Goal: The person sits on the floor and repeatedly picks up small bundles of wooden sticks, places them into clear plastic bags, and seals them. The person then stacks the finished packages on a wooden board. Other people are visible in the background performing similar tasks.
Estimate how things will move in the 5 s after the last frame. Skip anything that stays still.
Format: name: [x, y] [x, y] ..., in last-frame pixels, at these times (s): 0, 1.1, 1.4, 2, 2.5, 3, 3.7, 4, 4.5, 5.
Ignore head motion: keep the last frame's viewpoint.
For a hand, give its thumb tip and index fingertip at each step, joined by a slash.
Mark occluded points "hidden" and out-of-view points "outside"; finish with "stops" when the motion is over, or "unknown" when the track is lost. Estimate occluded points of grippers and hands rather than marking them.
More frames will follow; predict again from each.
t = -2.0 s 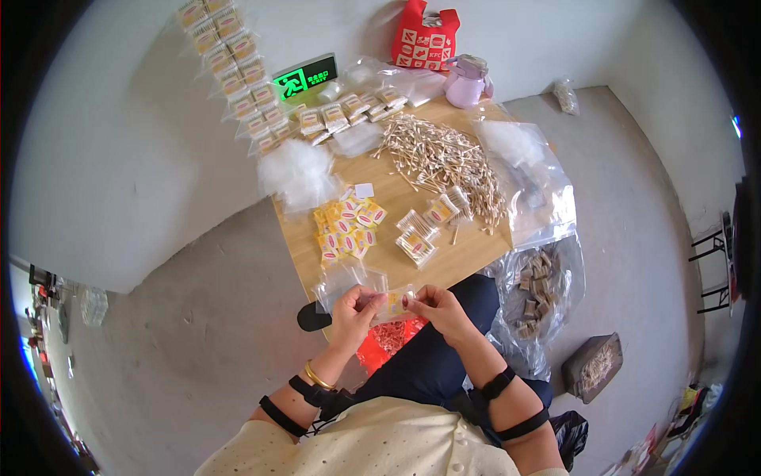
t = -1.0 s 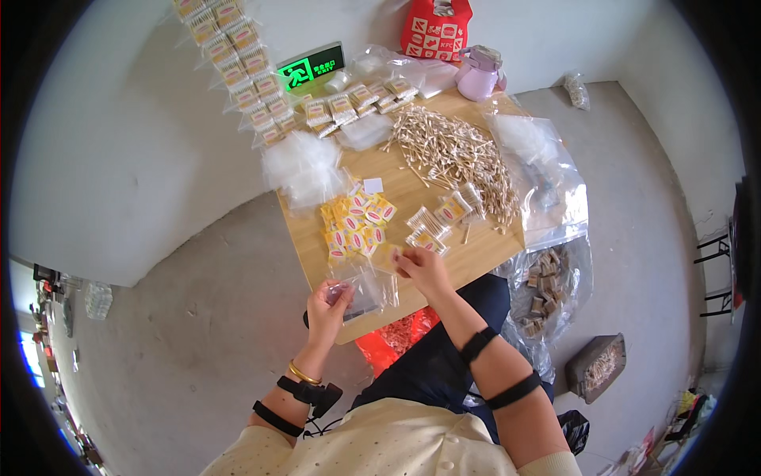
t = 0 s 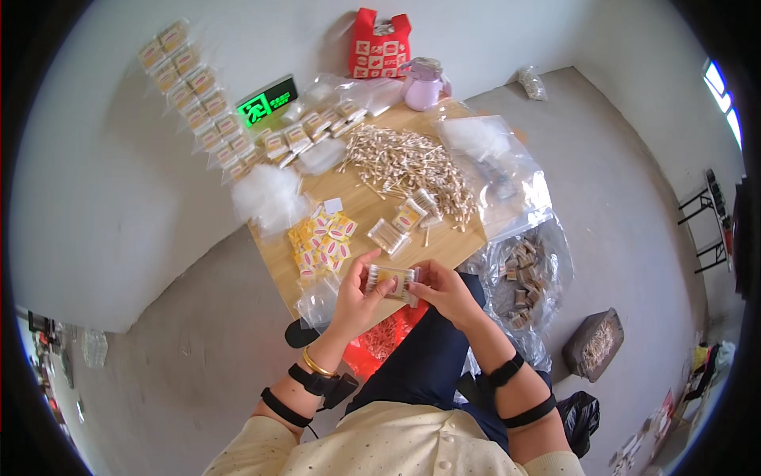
clear cotton swab packet: [391, 281] [504, 353] [527, 351] [513, 337] [548, 339] [558, 344] [559, 341] [559, 345] [559, 343] [567, 344]
left hand: [393, 283]/[373, 249] [501, 345]/[489, 350] [505, 318]/[501, 323] [505, 301]/[498, 321] [557, 320]/[544, 331] [570, 317]/[552, 319] [572, 314]/[551, 322] [578, 320]/[557, 332] [574, 314]/[548, 328] [574, 350]/[562, 342]
right hand: [411, 281]/[410, 278] [505, 359]/[505, 359] [544, 357]/[538, 353] [551, 336]/[536, 330] [578, 328]/[567, 328] [592, 337]/[574, 330] [588, 338]/[572, 334] [589, 339]/[571, 340] [592, 339]/[575, 339] [601, 346]/[587, 349]

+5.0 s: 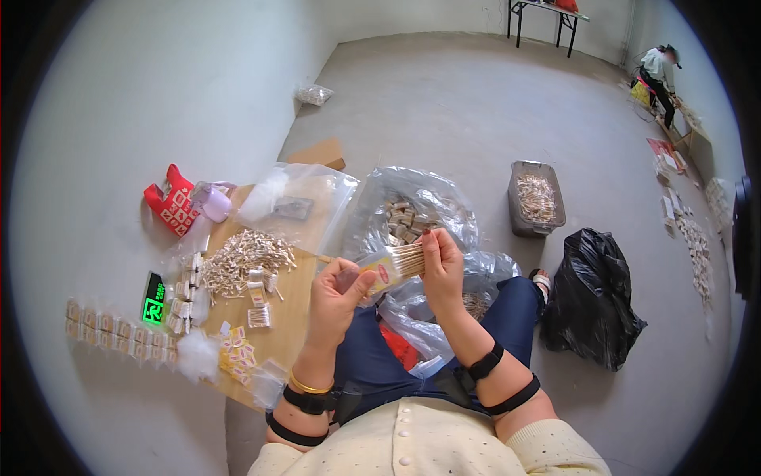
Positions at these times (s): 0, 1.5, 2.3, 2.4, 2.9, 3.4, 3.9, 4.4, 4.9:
clear cotton swab packet: [376, 273] [290, 347] [269, 385] [275, 380] [275, 380] hidden hidden hidden hidden
clear cotton swab packet: [259, 317] [259, 317] [259, 317] [259, 317] [259, 323] [272, 339] [283, 327] [331, 291] [400, 283]
yellow paper label: [379, 275] [287, 346] hidden hidden hidden hidden hidden hidden hidden
left hand: [373, 274]/[363, 278] [281, 346]/[279, 350] [270, 386]/[255, 388] [276, 385]/[251, 382] [303, 381]/[273, 373] [278, 358]/[250, 350] [296, 330]/[258, 301] [323, 298]/[291, 275] [399, 305]/[392, 303]
right hand: [429, 233]/[421, 249] [300, 333]/[296, 327] [278, 336]/[276, 326] [286, 327]/[279, 316] [282, 329]/[267, 319] [287, 337]/[285, 329] [325, 314]/[320, 311] [371, 305]/[373, 302] [398, 314]/[408, 310]

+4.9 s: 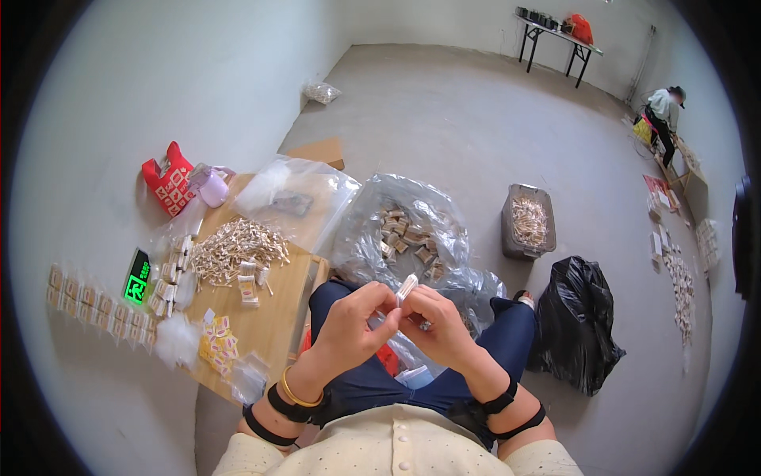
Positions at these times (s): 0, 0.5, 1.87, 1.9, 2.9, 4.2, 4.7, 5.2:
clear cotton swab packet: [405, 289] [405, 315] [379, 290] [380, 290] [372, 292] [383, 278] [369, 287] [364, 310]
bundle of cotton swabs: hidden hidden hidden hidden hidden [397, 274] [426, 265] [442, 322]
yellow paper label: hidden hidden hidden hidden hidden hidden [368, 285] [368, 309]
left hand: [399, 311]/[392, 308] [400, 318]/[396, 318] [355, 272]/[366, 291] [355, 272]/[363, 290] [350, 266]/[349, 279] [347, 258]/[345, 278] [360, 278]/[354, 282] [361, 304]/[357, 306]
right hand: [396, 320]/[407, 316] [402, 331]/[413, 326] [397, 267]/[405, 265] [398, 266]/[405, 266] [400, 263]/[388, 275] [418, 242]/[409, 261] [451, 243]/[441, 256] [447, 295]/[449, 293]

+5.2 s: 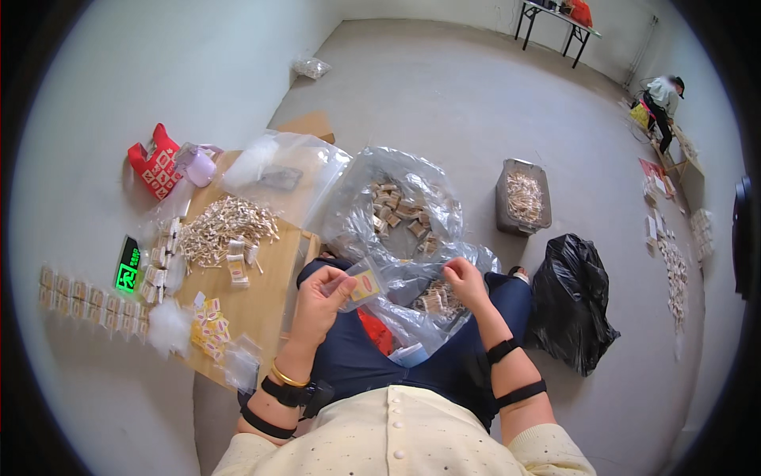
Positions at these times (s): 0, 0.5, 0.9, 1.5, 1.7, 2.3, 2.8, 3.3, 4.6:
clear cotton swab packet: [358, 287] [323, 296] [261, 347] [245, 356] [245, 356] hidden hidden hidden hidden
clear cotton swab packet: [238, 271] [238, 271] [238, 271] [238, 271] [238, 271] [240, 286] [264, 297] [303, 275] [319, 279]
yellow paper label: [361, 286] [324, 295] [274, 331] [235, 327] stops
left hand: [354, 281]/[350, 283] [318, 294]/[315, 295] [259, 340]/[260, 345] [256, 367]/[228, 357] [276, 365]/[246, 354] [257, 347]/[232, 337] [255, 300]/[235, 290] [299, 297]/[293, 298] [284, 261]/[313, 285]
right hand: [443, 270]/[445, 269] [342, 289]/[337, 289] [276, 325]/[284, 321] [256, 308]/[260, 304] [265, 294]/[254, 279] [255, 299]/[247, 286] [282, 293]/[283, 291] [309, 304]/[315, 298] [333, 245]/[335, 245]

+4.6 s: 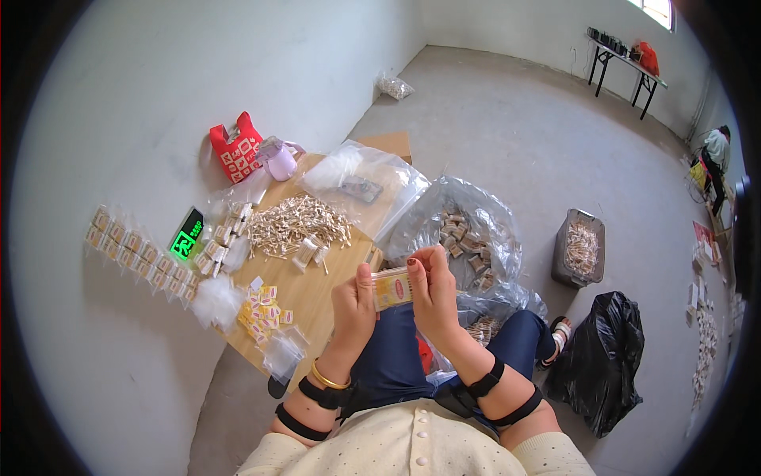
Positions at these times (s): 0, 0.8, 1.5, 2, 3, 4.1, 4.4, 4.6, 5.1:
clear cotton swab packet: [392, 288] [402, 281] [405, 276] [398, 283] [403, 282] [334, 313] [275, 351] [286, 350] [286, 350]
yellow paper label: hidden hidden hidden hidden [409, 284] [338, 311] [310, 306] [285, 309] hidden
left hand: [364, 266]/[382, 293] [369, 256]/[373, 283] [379, 249]/[375, 275] [375, 258]/[363, 284] [401, 288]/[385, 262] [325, 316]/[309, 305] [284, 351]/[268, 348] [287, 361]/[264, 357] [317, 357]/[286, 341]
right hand: [414, 260]/[414, 261] [433, 250]/[412, 261] [430, 246]/[411, 258] [420, 255]/[411, 271] [518, 263]/[510, 272] [352, 303]/[351, 303] [312, 302]/[318, 304] [306, 297]/[309, 293] [319, 256]/[306, 247]

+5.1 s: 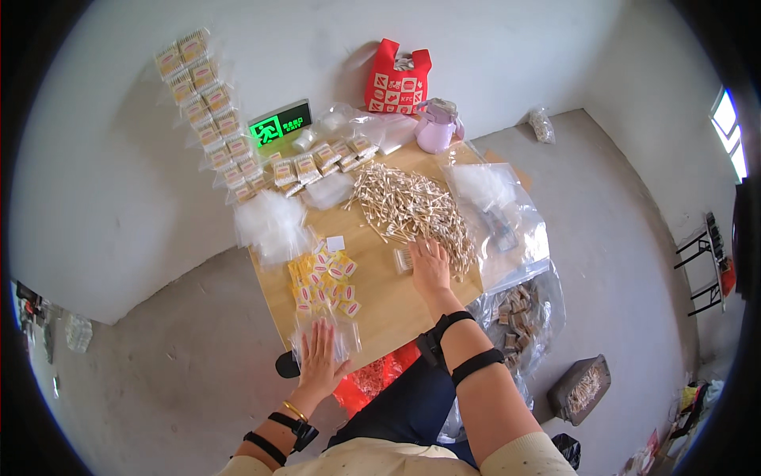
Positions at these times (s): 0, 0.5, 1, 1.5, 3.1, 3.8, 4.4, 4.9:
clear cotton swab packet: [408, 258] [412, 304] [490, 371] [537, 380] [532, 391] [505, 372] [323, 276] [313, 290]
bundle of cotton swabs: hidden hidden hidden hidden hidden [511, 364] [460, 325] [478, 337]
yellow paper label: hidden hidden hidden hidden hidden [502, 366] [326, 274] hidden
left hand: [352, 361]/[330, 326] [415, 311]/[414, 293] [477, 362]/[475, 350] [510, 389]/[504, 384] [524, 360]/[501, 371] [500, 361]/[487, 360] [337, 277]/[327, 275] [313, 283]/[306, 287]
right hand: [418, 261]/[412, 242] [419, 317]/[413, 310] [497, 366]/[499, 363] [505, 394]/[514, 394] [555, 372]/[536, 377] [537, 347]/[520, 355] [485, 309]/[472, 318] [501, 322]/[488, 331]

